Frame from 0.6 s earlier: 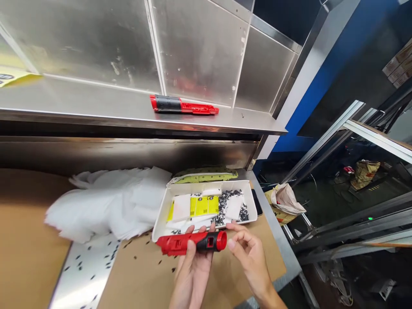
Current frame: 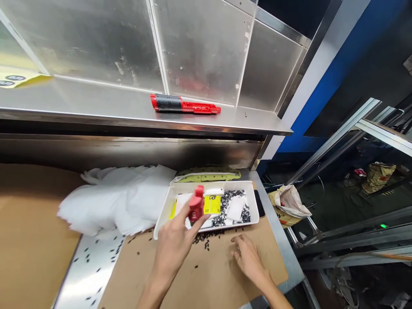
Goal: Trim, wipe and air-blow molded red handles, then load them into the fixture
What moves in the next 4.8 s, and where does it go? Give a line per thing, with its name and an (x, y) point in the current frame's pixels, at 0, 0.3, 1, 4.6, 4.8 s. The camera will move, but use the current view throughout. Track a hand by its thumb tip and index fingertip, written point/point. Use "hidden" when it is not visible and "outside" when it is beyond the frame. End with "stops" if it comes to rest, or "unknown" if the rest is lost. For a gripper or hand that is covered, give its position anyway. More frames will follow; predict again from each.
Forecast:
red and black molded handle: (196, 206) (172, 234) (214, 277) (238, 301) (239, 301)
small metal clippers: hidden (236, 254) (260, 270) outside outside
left hand: (209, 217)/(198, 203) (181, 223)/(182, 216) (208, 270)/(211, 246) (239, 300)/(237, 265) (245, 300)/(237, 261)
right hand: (237, 253)/(230, 244) (233, 254)/(234, 255) (264, 258)/(257, 256) outside outside

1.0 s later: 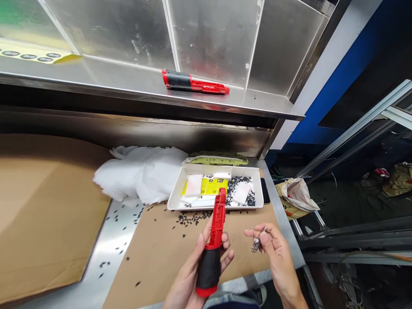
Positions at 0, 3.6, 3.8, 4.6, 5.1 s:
red and black molded handle: (214, 243) (232, 262) stops
small metal clippers: (257, 243) outside outside outside outside
left hand: (208, 235)/(213, 218) (233, 261)/(234, 234) (238, 261)/(235, 231) (230, 261)/(237, 232) (234, 258)/(234, 231)
right hand: (261, 233)/(255, 231) (248, 308)/outside outside outside outside

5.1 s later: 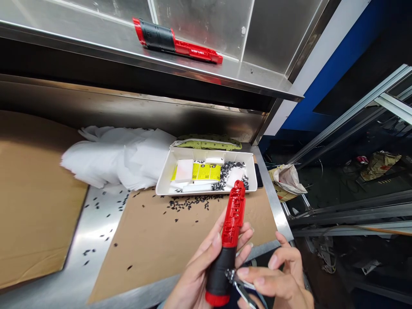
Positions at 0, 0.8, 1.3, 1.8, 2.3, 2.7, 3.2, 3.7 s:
small metal clippers: (243, 288) (245, 288) (244, 288) (245, 289) (245, 294) (259, 288) (245, 292) (250, 275)
right hand: (245, 282)/(251, 297) (248, 284)/(252, 290) (247, 285)/(253, 297) (247, 289)/(256, 294) (248, 290)/(255, 304) (264, 304)/(273, 296) (247, 293)/(255, 299) (255, 290)/(264, 280)

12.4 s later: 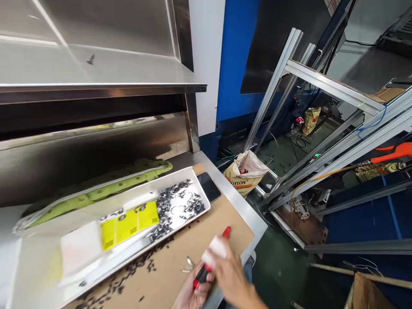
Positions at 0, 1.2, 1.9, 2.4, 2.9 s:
red and black molded handle: (211, 258) (211, 258) (210, 252) (211, 252) (213, 250)
white wiping pad: (214, 251) (231, 232) (232, 231) (231, 229) (229, 223)
left hand: (207, 259)/(209, 266) (212, 250)/(214, 250) (209, 244)/(214, 247) stops
right hand: (220, 249)/(211, 238) (231, 239)/(224, 228) stops

